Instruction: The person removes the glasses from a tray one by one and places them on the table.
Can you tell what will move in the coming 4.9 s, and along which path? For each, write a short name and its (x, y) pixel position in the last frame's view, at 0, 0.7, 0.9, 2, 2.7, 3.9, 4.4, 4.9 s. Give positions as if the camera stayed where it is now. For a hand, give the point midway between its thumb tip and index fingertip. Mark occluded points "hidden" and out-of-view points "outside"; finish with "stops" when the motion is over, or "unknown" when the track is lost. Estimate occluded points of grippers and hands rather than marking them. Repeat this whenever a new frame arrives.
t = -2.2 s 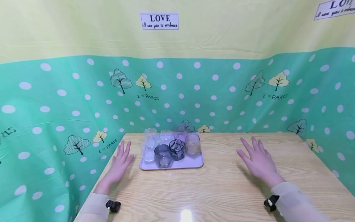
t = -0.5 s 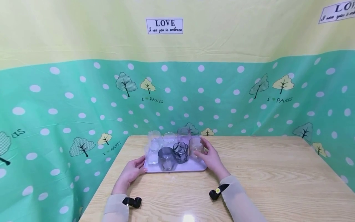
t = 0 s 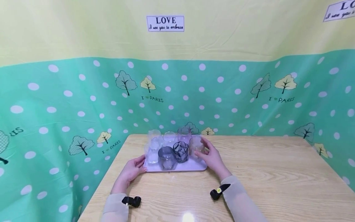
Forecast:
amber tinted glass: (197, 147) (198, 148) (198, 147) (216, 139) (217, 138) stops
right hand: (197, 145) (200, 146) (200, 146) (218, 139) (220, 137) stops

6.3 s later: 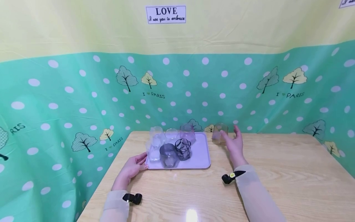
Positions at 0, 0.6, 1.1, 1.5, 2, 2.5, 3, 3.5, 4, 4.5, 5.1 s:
dark twisted-pattern glass: (183, 149) (183, 149) (183, 149) (183, 149) (183, 149) (184, 149) (184, 150) (186, 150) (190, 149) (203, 148) (229, 148)
right hand: (229, 128) (231, 128) (218, 130) (203, 134) (186, 143) (182, 146) (182, 147) (185, 147) (191, 146) (205, 144) (233, 144)

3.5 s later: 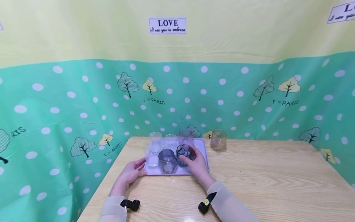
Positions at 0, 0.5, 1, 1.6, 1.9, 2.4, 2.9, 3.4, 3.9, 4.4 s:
dark twisted-pattern glass: (185, 155) (189, 154) (202, 153) (227, 154) (239, 151) (248, 151) (248, 150) (248, 149) (241, 145) (240, 144)
right hand: (184, 152) (190, 151) (203, 149) (231, 149) (243, 147) (252, 146) (253, 146) (251, 144) (243, 141) (242, 139)

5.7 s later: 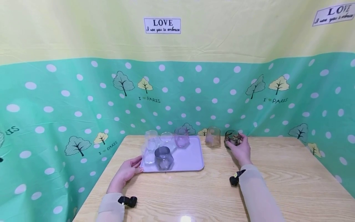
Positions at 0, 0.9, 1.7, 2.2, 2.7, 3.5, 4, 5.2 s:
right hand: (234, 139) (233, 139) (239, 137) (231, 138) (202, 145) (180, 149) (170, 151) (161, 158)

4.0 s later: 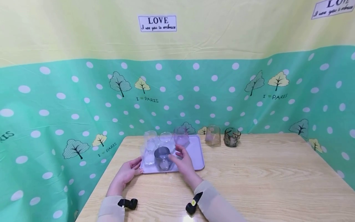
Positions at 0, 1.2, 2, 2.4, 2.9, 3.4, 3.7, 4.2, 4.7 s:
smoky gray hexagonal glass: (164, 158) (164, 159) (164, 159) (164, 159) (165, 159) (167, 158) (168, 157) (168, 157) (171, 155)
right hand: (170, 151) (160, 158) (161, 158) unknown

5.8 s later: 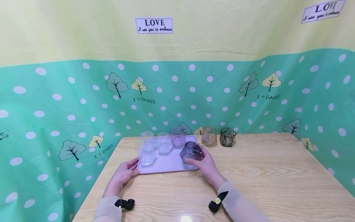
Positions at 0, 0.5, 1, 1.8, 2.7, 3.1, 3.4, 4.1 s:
smoky gray hexagonal glass: (191, 154) (210, 152) (231, 151) (251, 143) (250, 138) stops
right hand: (190, 152) (210, 151) (233, 150) (254, 141) (252, 136) (251, 136) unknown

